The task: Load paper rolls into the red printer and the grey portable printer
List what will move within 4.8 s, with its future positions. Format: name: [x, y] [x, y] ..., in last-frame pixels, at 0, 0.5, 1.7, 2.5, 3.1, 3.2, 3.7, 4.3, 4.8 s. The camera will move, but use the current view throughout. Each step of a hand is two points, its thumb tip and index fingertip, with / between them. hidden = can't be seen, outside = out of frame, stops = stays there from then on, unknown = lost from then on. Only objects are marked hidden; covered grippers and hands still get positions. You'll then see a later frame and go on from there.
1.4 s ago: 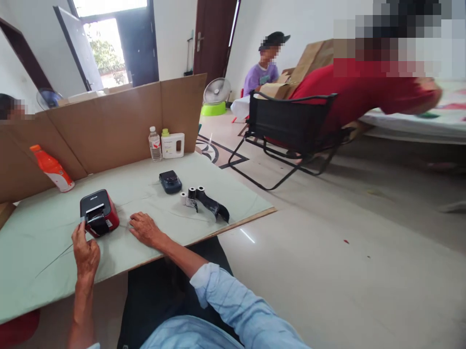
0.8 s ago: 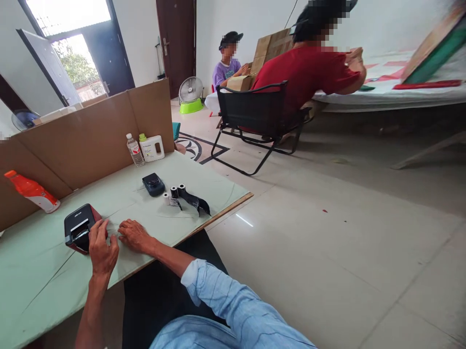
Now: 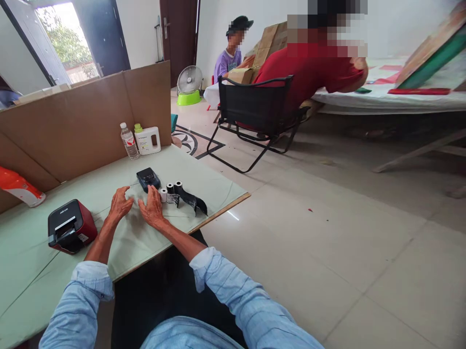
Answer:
grey portable printer: [149, 179] [149, 180] [138, 186] [123, 208] stops
left hand: [129, 199]/[130, 187] [132, 199]/[132, 188] [137, 197]/[134, 186] [124, 221]/[113, 208] [114, 226]/[109, 211] [113, 222]/[107, 207] [107, 218]/[93, 205] [114, 216]/[114, 203] [117, 213]/[117, 204]
right hand: [141, 200]/[147, 185] [141, 199]/[147, 185] [132, 188]/[143, 177] [126, 218]/[132, 199] [127, 223]/[129, 205] stops

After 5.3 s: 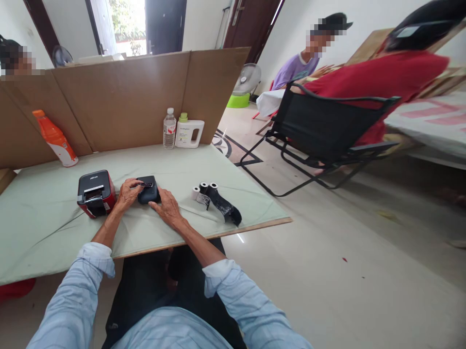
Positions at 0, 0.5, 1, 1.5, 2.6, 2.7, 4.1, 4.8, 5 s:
left hand: [142, 186]/[144, 183] [139, 190]/[142, 185] [144, 198]/[141, 187] [147, 200]/[144, 188] [146, 199]/[141, 189] [146, 199]/[141, 189] [137, 187]/[139, 178] stops

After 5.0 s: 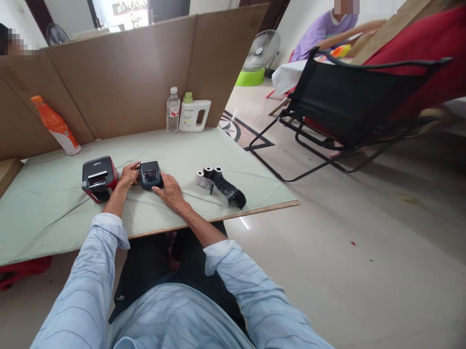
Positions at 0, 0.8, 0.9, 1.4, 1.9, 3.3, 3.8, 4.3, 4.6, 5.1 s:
grey portable printer: [151, 174] [151, 176] [151, 175] [150, 175] [149, 174] [153, 164] stops
thin black paper roll: hidden hidden hidden [149, 172] [149, 172] [149, 165] [159, 160] [187, 149] [186, 153] [188, 155]
left hand: [142, 174]/[140, 161] [140, 175]/[141, 161] [141, 173]/[141, 161] [142, 168]/[142, 161] [143, 176]/[144, 159] [147, 166]/[150, 167] [154, 163]/[157, 165] [182, 156]/[184, 155] [182, 161]/[183, 159] [178, 160]/[182, 160]
right hand: [154, 187]/[157, 173] [153, 187]/[156, 173] [153, 187]/[156, 172] [153, 187]/[157, 173] [153, 187]/[156, 173] [151, 165]/[149, 164] [166, 170]/[164, 164] [164, 185]/[160, 184] stops

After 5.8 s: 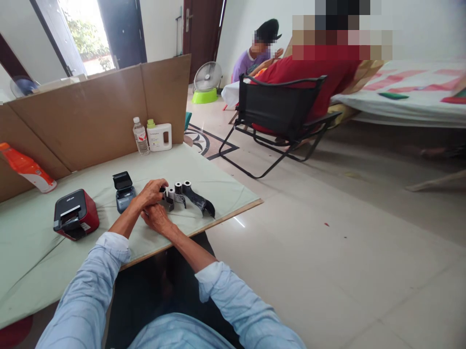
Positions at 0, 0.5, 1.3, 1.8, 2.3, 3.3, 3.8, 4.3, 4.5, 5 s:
whitish paper roll: [172, 194] [172, 194] [172, 194] [172, 193] [166, 188] [123, 197] [124, 196] [124, 197] [125, 198] [126, 201]
left hand: [160, 195]/[169, 188] [162, 201]/[170, 188] [160, 195]/[167, 185] [169, 196]/[173, 190] [167, 191]/[170, 187] [120, 200]/[122, 196] [125, 198]/[126, 196] [121, 202]/[128, 199] [116, 200]/[126, 194] [117, 193]/[117, 180]
right hand: [141, 212]/[140, 209] [142, 213]/[138, 202] [141, 214]/[139, 209] [143, 212]/[140, 207] [140, 212]/[139, 208] [128, 197]/[125, 199] [130, 196]/[126, 196] [125, 198]/[123, 199] [127, 200]/[124, 202] [129, 205]/[125, 206]

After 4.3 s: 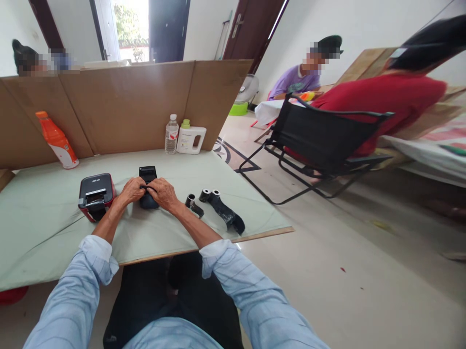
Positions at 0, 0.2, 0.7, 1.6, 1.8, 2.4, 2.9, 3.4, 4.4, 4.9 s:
red and black printer: [97, 197] [97, 197] [97, 197] [97, 197] [97, 197] [97, 197] [97, 197] [97, 197] [98, 199] [111, 195]
grey portable printer: [149, 193] [149, 193] [148, 190] [150, 194] [151, 194] [152, 191] [158, 174] [186, 178] [184, 183] [184, 183]
left hand: [141, 191]/[149, 190] [137, 189]/[147, 185] [138, 181]/[141, 169] [146, 210]/[144, 186] [147, 209]/[145, 186] [148, 205]/[147, 176] [159, 189]/[152, 163] [186, 191]/[182, 166] [88, 204]/[79, 195] [117, 216]/[103, 195]
right hand: [147, 189]/[144, 189] [148, 191]/[145, 192] [151, 196]/[145, 196] [149, 207]/[153, 186] [148, 207]/[152, 186] [148, 200]/[154, 182] [150, 203]/[151, 203] [155, 202]/[155, 203] [133, 210]/[131, 197] [121, 214]/[121, 190]

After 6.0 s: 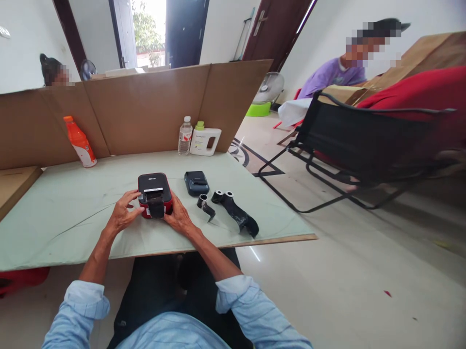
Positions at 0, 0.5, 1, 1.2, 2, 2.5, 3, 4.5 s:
wide black paper roll: hidden hidden hidden hidden [156, 199] [156, 199] [154, 193] [219, 168]
left hand: [142, 208]/[142, 194] [143, 207]/[143, 196] [144, 207]/[143, 197] [144, 207]/[143, 198] [143, 196]/[146, 185] [143, 195]/[145, 179] [143, 198]/[147, 184] [202, 168]/[207, 167]
right hand: [156, 212]/[165, 188] [157, 211]/[165, 187] [157, 211]/[166, 187] [157, 211]/[166, 187] [157, 210]/[165, 187] [159, 208]/[167, 186] [157, 189]/[152, 190] [256, 174]/[250, 175]

